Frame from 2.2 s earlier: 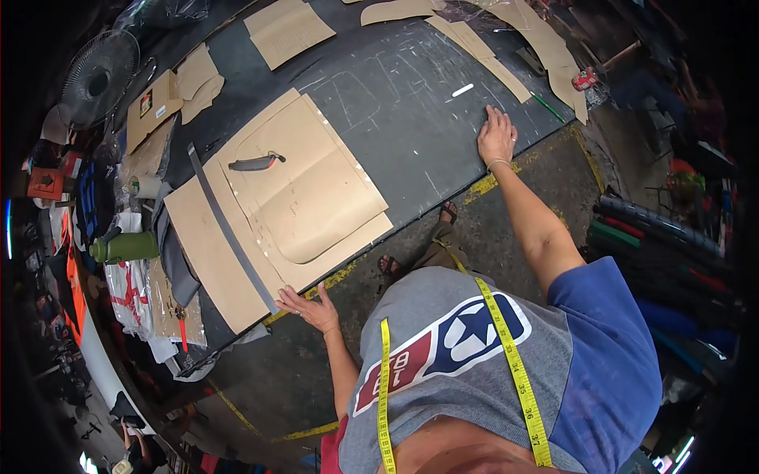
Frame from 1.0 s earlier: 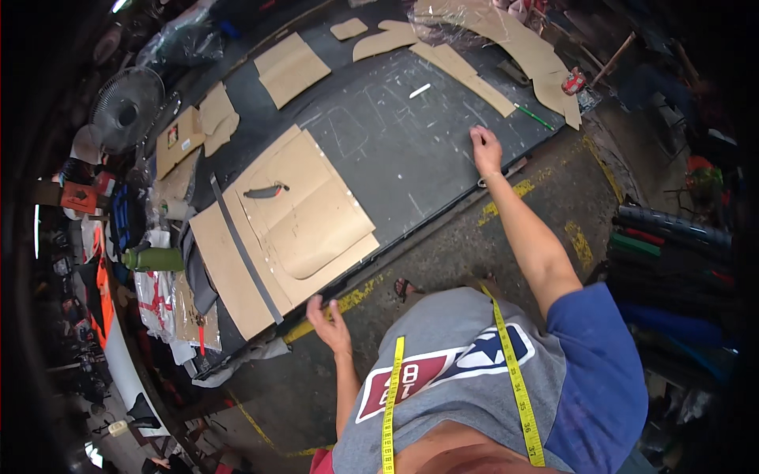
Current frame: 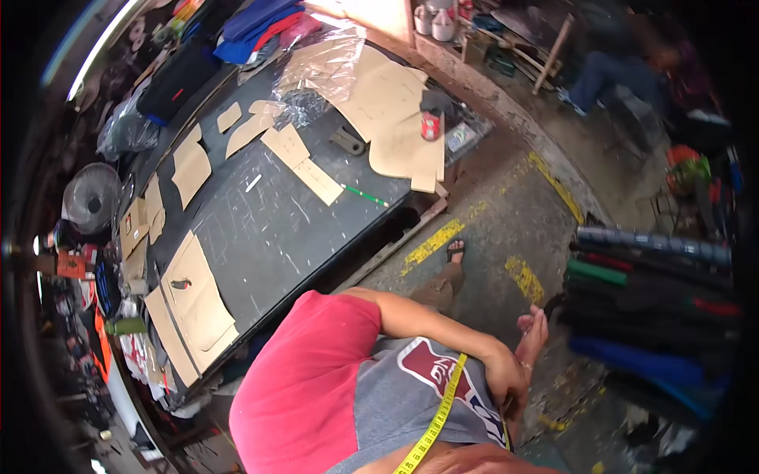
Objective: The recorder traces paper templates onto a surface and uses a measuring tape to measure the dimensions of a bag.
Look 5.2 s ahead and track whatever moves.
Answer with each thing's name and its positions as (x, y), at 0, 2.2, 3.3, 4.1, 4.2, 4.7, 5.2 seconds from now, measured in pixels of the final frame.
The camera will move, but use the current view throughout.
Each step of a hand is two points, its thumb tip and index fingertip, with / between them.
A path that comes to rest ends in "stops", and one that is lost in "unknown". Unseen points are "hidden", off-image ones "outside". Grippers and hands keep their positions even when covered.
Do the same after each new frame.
black and blue Yamaha bag: (178, 83) (178, 83) (178, 83) (185, 97) (183, 94) (169, 55) (209, 7)
yellow measuring tape: (441, 415) outside (287, 12) (273, 57) (269, 56) (242, 35) outside
left hand: (500, 408)/(516, 418) outside (289, 13)/(278, 18) (285, 19)/(285, 21) (284, 19)/(285, 21) (283, 20)/(284, 23) (274, 15)/(270, 27)
right hand: (545, 311)/(536, 306) outside (206, 13)/(203, 19) (156, 93)/(160, 96) (153, 90)/(154, 94) (126, 44)/(122, 46) outside

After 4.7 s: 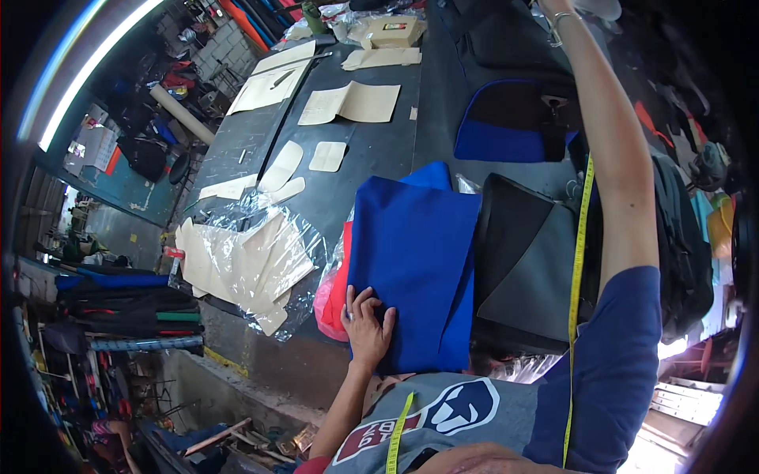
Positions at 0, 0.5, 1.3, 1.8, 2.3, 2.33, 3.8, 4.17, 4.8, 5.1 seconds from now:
black and blue Yamaha bag: (516, 77) (459, 156) (499, 316) (517, 279) (507, 296) stops
yellow measuring tape: (578, 273) (536, 431) outside outside outside outside (482, 370) (512, 377) (514, 372) (499, 368)
left hand: (395, 310)/(379, 303) (334, 281)/(319, 255) (311, 312)/(310, 277) (327, 264)/(325, 214) (348, 440)/(397, 401) (349, 434)/(404, 401) (317, 220)/(322, 204) (291, 205)/(294, 193) (285, 211)/(285, 204) (286, 216)/(284, 206)

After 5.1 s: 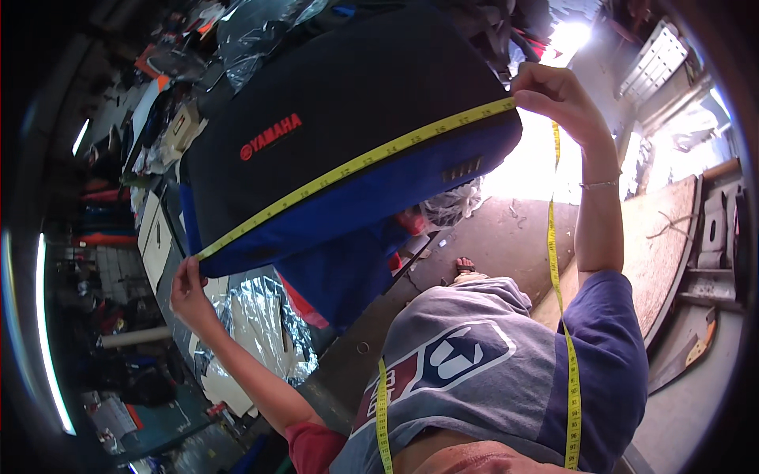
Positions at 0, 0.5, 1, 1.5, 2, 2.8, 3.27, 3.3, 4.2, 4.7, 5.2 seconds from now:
black and blue Yamaha bag: (350, 142) (350, 142) (350, 142) (350, 142) (350, 142) (372, 115) (415, 156) (415, 158) (436, 140) stops
yellow measuring tape: (368, 159) (370, 226) (373, 258) (414, 219) (521, 332) (642, 161) (593, 161) (592, 160) (543, 186) (467, 156) (442, 122)
left hand: (193, 258)/(194, 260) (218, 291)/(222, 293) (238, 311)/(239, 310) (280, 323)/(275, 321) (449, 272)/(443, 264) (468, 169)/(438, 181) (452, 221)/(424, 231) (453, 223)/(425, 233) (469, 233)/(451, 233) (449, 244)/(440, 249) (446, 251)/(443, 263)
right hand: (518, 99)/(521, 100) (550, 101)/(554, 99) (512, 59)/(513, 60) (579, 96)/(580, 92) (460, 283)/(442, 251) (504, 85)/(496, 89) (488, 162)/(477, 157) (487, 169)/(475, 163) (469, 219)/(453, 213) (483, 112)/(465, 107) (445, 66)/(435, 67)

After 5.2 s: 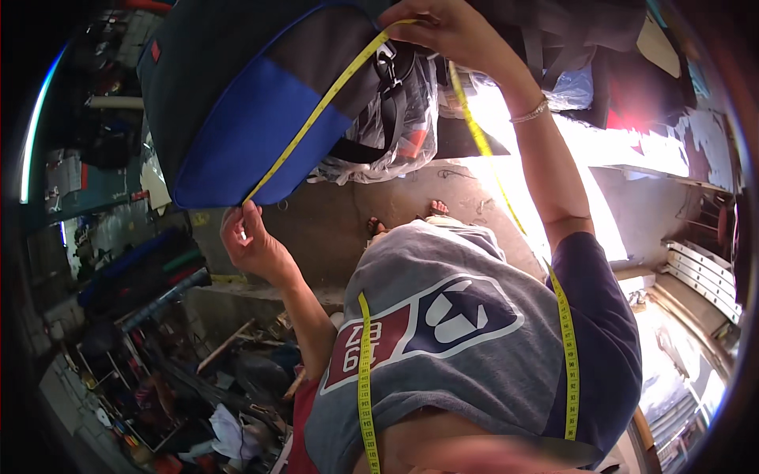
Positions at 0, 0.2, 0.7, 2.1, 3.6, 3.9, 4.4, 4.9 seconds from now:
yellow measuring tape: (332, 92) (330, 92) (327, 98) (285, 187) (290, 97) (279, 88) (270, 76) (281, 80)
left hand: (253, 203)/(251, 209) (251, 205)/(250, 211) (247, 207)/(245, 212) (236, 181)/(231, 178) (204, 40)/(198, 32) (206, 25)/(198, 18) outside (201, 11)/(192, 5)
right hand: (400, 32)/(392, 28) (394, 25)/(385, 25) (392, 24)/(387, 25) (311, 216)/(290, 180) (344, 135)/(335, 137) (344, 134)/(333, 135) (329, 126)/(317, 123) (339, 133)/(328, 129)

